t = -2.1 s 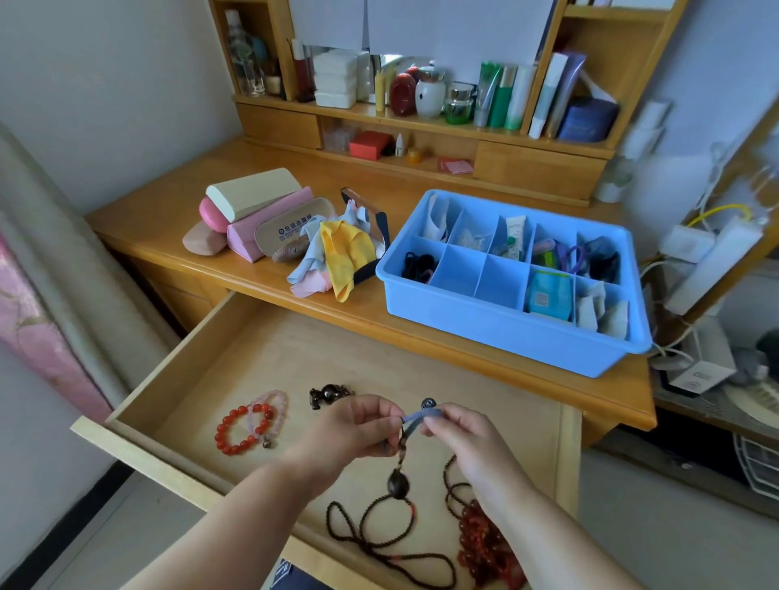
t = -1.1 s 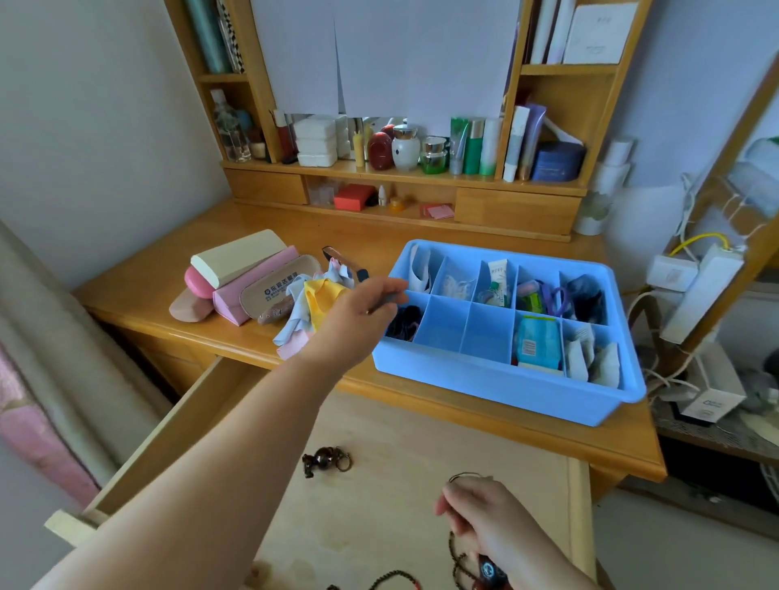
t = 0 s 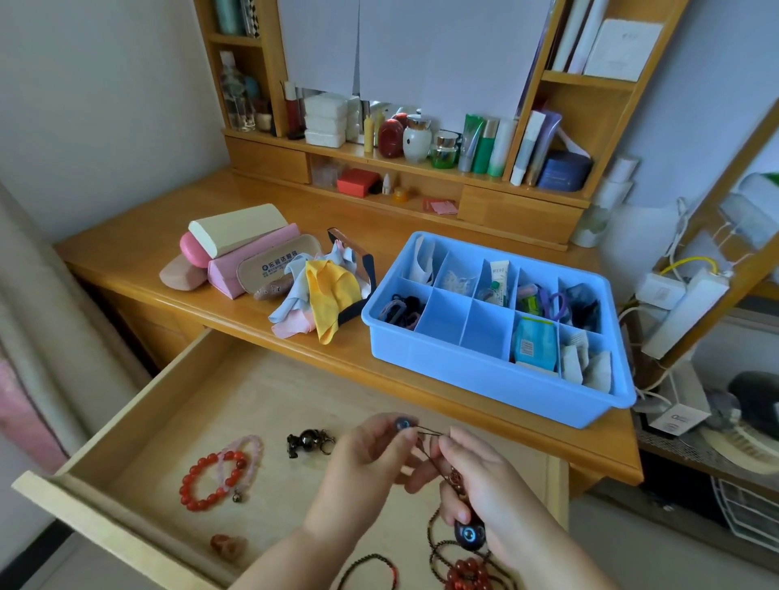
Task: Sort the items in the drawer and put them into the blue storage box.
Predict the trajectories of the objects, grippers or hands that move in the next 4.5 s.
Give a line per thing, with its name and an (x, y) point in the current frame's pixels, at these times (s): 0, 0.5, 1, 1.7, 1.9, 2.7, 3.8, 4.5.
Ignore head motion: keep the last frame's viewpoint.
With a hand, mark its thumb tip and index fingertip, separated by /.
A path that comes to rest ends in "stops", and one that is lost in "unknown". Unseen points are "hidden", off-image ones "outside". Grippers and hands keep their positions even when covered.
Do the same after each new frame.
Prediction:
dark round bead pendant with cord: (469, 530) (427, 485) (489, 359) (448, 332) (440, 326) stops
thin black hair tie with blue bead: (410, 427) (443, 296) hidden hidden hidden hidden hidden hidden
dark figurine keychain: (309, 442) (309, 442) (309, 442) (309, 442) (309, 442) (373, 479) (444, 334) (444, 334)
small brown ring-shaped trinket: (228, 546) (228, 546) (228, 546) (228, 546) (228, 546) (228, 546) (224, 548) (389, 284)
left hand: (410, 431)/(422, 428) (440, 298)/(448, 297) (359, 392)/(384, 385) (417, 313)/(392, 339) (416, 322)/(395, 336) (377, 488)/(382, 447) (233, 551)/(226, 519) (394, 282)/(385, 280)
right hand: (438, 439)/(420, 458) (438, 487)/(442, 515) (481, 275)/(501, 309) (433, 314)/(444, 338) (422, 365)/(416, 357) (376, 497)/(382, 448) (387, 434)/(385, 425) (454, 493)/(443, 488)

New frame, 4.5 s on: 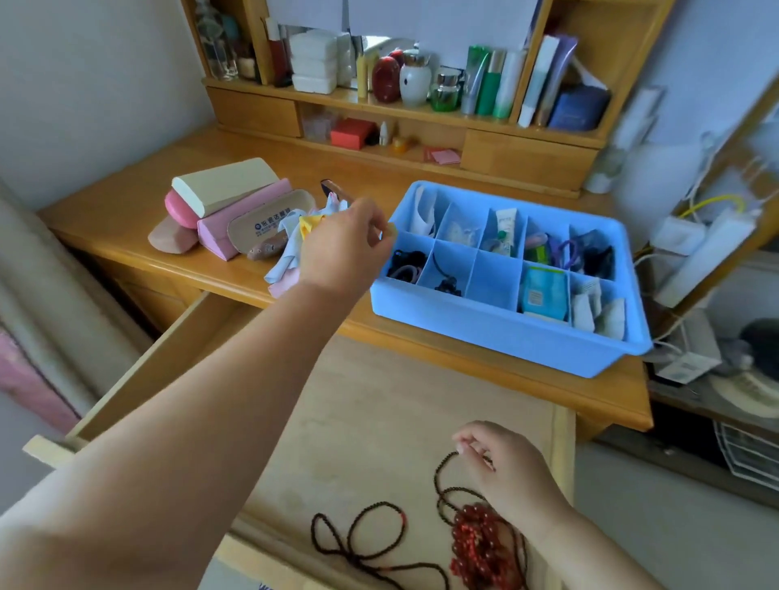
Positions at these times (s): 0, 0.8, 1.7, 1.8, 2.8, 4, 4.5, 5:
small brown ring-shaped trinket: (386, 231) (392, 266) stops
large red bead bracelet with dark cord: (477, 535) (471, 479) (465, 473) (459, 466) (216, 444) stops
dark bead necklace with red accents: (371, 545) (408, 573) (356, 485) (356, 485) (363, 509) (474, 474) (428, 446) (485, 459)
long red bead necklace: (477, 567) (466, 546) (437, 524) stops
long dark brown bead necklace: (460, 493) (495, 582) (462, 562) (463, 563) (454, 528) (472, 510) stops
left hand: (391, 229)/(381, 227) (410, 542)/(410, 504) (422, 476)/(430, 462) (442, 479)/(431, 441) (361, 494)/(370, 465) (457, 445)/(453, 463) (322, 396)/(318, 414) (451, 463)/(452, 462)
right hand: (458, 441)/(448, 437) (469, 478)/(456, 478) (456, 455)/(446, 459) (448, 447)/(439, 451) (445, 492)/(444, 501) (490, 405)/(461, 415) (536, 414)/(539, 446) (484, 428)/(461, 388)

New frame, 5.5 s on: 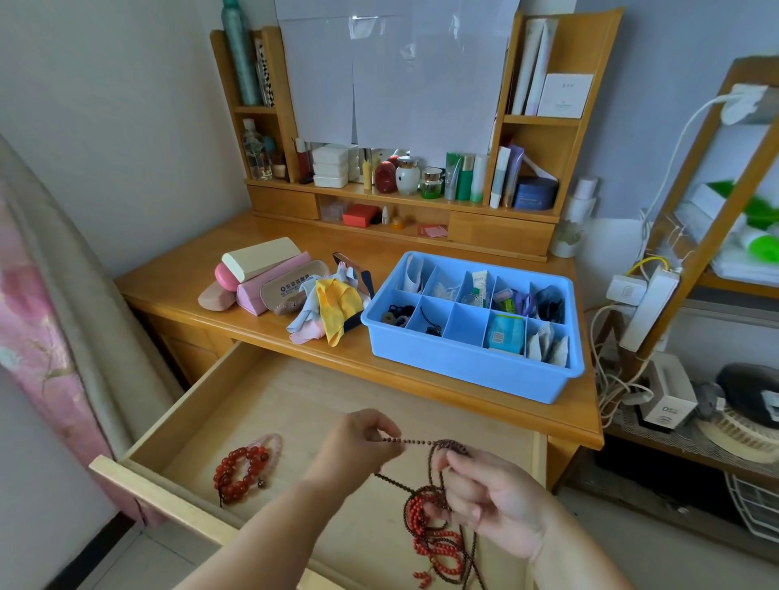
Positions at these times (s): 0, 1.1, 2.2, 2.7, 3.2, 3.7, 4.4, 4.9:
dark bead necklace with red accents: (428, 451) (435, 436) (463, 341) stops
long red bead necklace: (433, 535) (433, 535) (433, 535) (424, 508) (409, 437) (380, 450) (341, 407) (399, 401)
long dark brown bead necklace: (465, 544) (465, 544) (465, 544) (450, 551) (448, 521) (421, 518) (414, 517) (395, 537)
left hand: (403, 446)/(396, 442) (403, 446)/(410, 451) (387, 494)/(394, 489) (419, 491)/(435, 491) (382, 414)/(395, 430) (308, 411)/(313, 407) (301, 325)/(316, 298) (446, 343)/(472, 334)
right hand: (440, 461)/(433, 474) (446, 435)/(457, 455) (453, 321)/(447, 330) (441, 499)/(431, 470) (463, 450)/(451, 463) (526, 449)/(504, 449) (502, 470)/(482, 467) (385, 493)/(377, 461)

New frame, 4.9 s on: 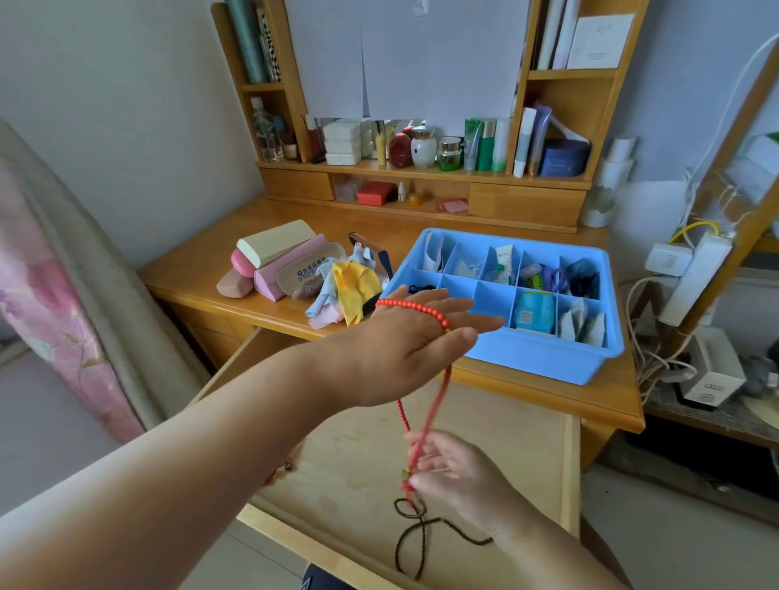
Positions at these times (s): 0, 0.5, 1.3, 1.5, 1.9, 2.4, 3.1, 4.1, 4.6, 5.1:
long red bead necklace: (422, 389) (380, 408) (422, 449) (432, 448) (438, 451) (432, 451) (455, 418) (434, 417) (406, 430) (394, 421)
long dark brown bead necklace: (422, 526) (404, 535) (433, 526) (435, 528) (435, 529) (436, 525) (440, 520) (455, 519) (467, 534) (467, 534)
left hand: (473, 326)/(501, 316) (417, 296)/(427, 305) (425, 444)/(422, 440) (428, 442)/(429, 444) (423, 439)/(425, 447) (419, 437)/(427, 431) (447, 439)/(447, 417) (370, 396)/(361, 416) (308, 387)/(293, 405) (323, 392)/(323, 397)
right hand: (410, 480)/(401, 447) (389, 476)/(394, 479) (421, 420)/(403, 396) (434, 418)/(413, 407) (431, 430)/(438, 453) (456, 401)/(446, 422) (445, 382)/(420, 400) (492, 400)/(457, 365) (502, 430)/(477, 407) (481, 404)/(485, 416)

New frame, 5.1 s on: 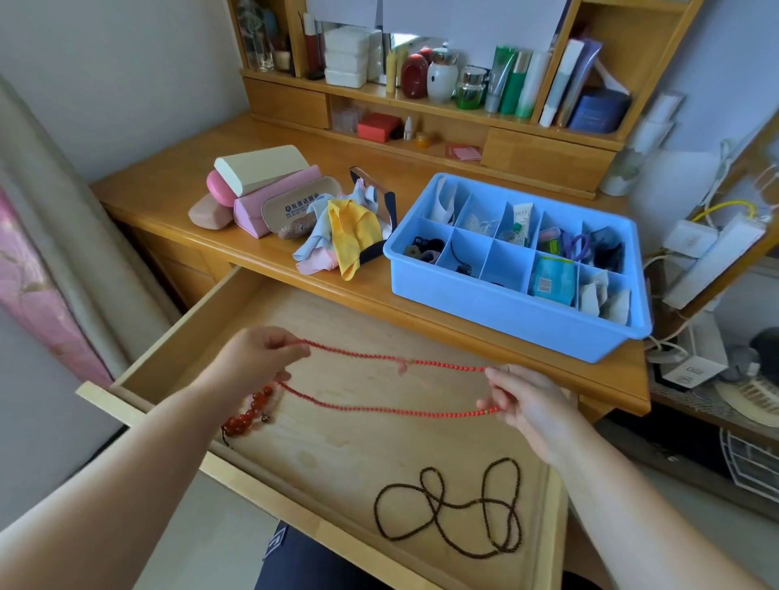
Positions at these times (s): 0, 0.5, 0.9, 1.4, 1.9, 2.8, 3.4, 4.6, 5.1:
long red bead necklace: (389, 384) (425, 389) (431, 368) (453, 410) (437, 373) (469, 365) (522, 232) (509, 281) (509, 281)
long dark brown bead necklace: (453, 509) (453, 509) (453, 509) (453, 509) (453, 509) (453, 509) (453, 509) (443, 476) (371, 375)
left hand: (312, 346)/(312, 352) (454, 339)/(453, 333) (322, 332)/(335, 357) (467, 332)/(426, 357) (359, 355)/(358, 363) (446, 369)/(439, 338) (419, 381)/(418, 366) (430, 415)/(434, 432) (228, 314)/(226, 326)
right hand: (485, 374)/(490, 388) (444, 349)/(438, 362) (540, 335)/(536, 352) (459, 379)/(457, 387) (511, 350)/(510, 369) (479, 370)/(474, 365) (514, 222)/(513, 210) (454, 450)/(452, 457) (510, 408)/(513, 418)

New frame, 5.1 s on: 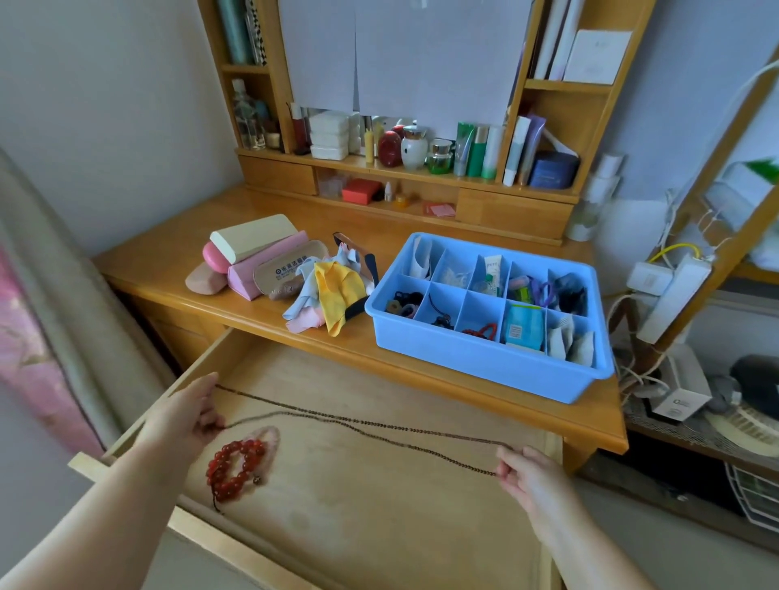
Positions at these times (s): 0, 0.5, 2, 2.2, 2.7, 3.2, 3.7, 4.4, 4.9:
long dark brown bead necklace: (359, 428) (409, 457) (434, 447) (438, 459) (424, 445) (438, 463) (433, 436) (472, 310) hidden
left hand: (221, 376)/(218, 387) (413, 384)/(411, 403) (390, 422)/(392, 441) (453, 438)/(448, 441) (370, 440)/(359, 440) (427, 425)/(428, 401) (421, 437)/(420, 405) (336, 462)/(341, 445) (280, 437)/(288, 430)
right hand: (498, 454)/(500, 464) (416, 406)/(416, 429) (475, 390)/(471, 401) (441, 398)/(430, 423) (459, 412)/(460, 416) (429, 407)/(414, 445) (447, 438)/(436, 423) (477, 300)/(468, 296) (424, 301)/(422, 304)

